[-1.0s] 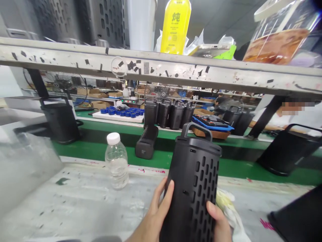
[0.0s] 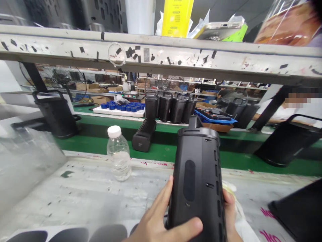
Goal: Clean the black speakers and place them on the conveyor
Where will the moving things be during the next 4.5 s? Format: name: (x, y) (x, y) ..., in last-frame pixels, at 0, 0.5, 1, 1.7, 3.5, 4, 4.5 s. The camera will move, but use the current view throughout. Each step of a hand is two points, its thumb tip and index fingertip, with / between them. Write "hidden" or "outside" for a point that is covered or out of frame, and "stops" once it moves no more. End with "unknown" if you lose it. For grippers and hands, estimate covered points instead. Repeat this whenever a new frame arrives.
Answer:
black speaker with slotted grille: (196, 185) (196, 186) (192, 188) (184, 186) (177, 214) stops
clear plastic bottle with white cap: (119, 155) (119, 155) (119, 155) (119, 155) (121, 155) (163, 171) (166, 169)
white cleaning cloth: (244, 227) (244, 227) (244, 227) (244, 227) hidden (228, 224) (237, 232)
left hand: (190, 238)/(175, 184) outside/(185, 201) outside/(177, 193) (160, 183)/(168, 171) (135, 153)/(121, 143) (158, 179)/(172, 158) (162, 179)/(182, 159)
right hand: (216, 184)/(204, 191) (215, 183)/(207, 190) (205, 181)/(194, 188) (189, 173)/(186, 169) unknown

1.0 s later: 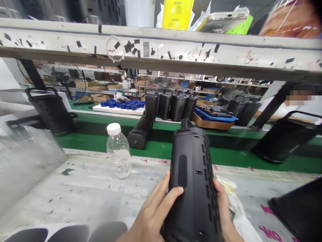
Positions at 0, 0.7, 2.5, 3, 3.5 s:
black speaker with slotted grille: (192, 185) (184, 184) (177, 210) stops
clear plastic bottle with white cap: (119, 153) (119, 153) (121, 153) (165, 168) (168, 167)
white cleaning cloth: (243, 224) (243, 224) hidden (233, 223) (244, 231)
left hand: outside/(178, 190) (161, 180)/(168, 168) (134, 150)/(121, 141) (158, 176)/(172, 156) (163, 176)/(183, 156)
right hand: (206, 178)/(194, 185) (190, 170)/(186, 167) unknown

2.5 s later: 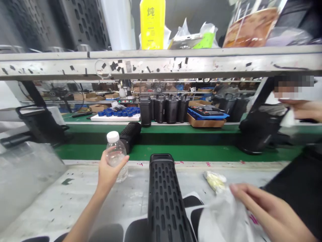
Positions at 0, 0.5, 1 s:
clear plastic bottle with white cap: (117, 158) (156, 169) (158, 167)
left hand: (128, 155)/(116, 147) (151, 177)/(162, 156) (155, 176)/(170, 156)

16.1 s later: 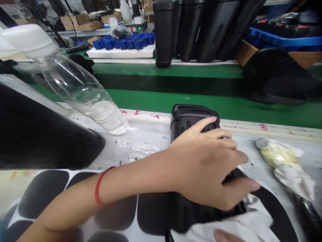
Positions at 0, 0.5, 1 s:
black speaker with slotted grille: (201, 182) (198, 185) (209, 178)
left hand: (258, 185)/(240, 171) (255, 154)/(245, 170) (215, 105)/(211, 85)

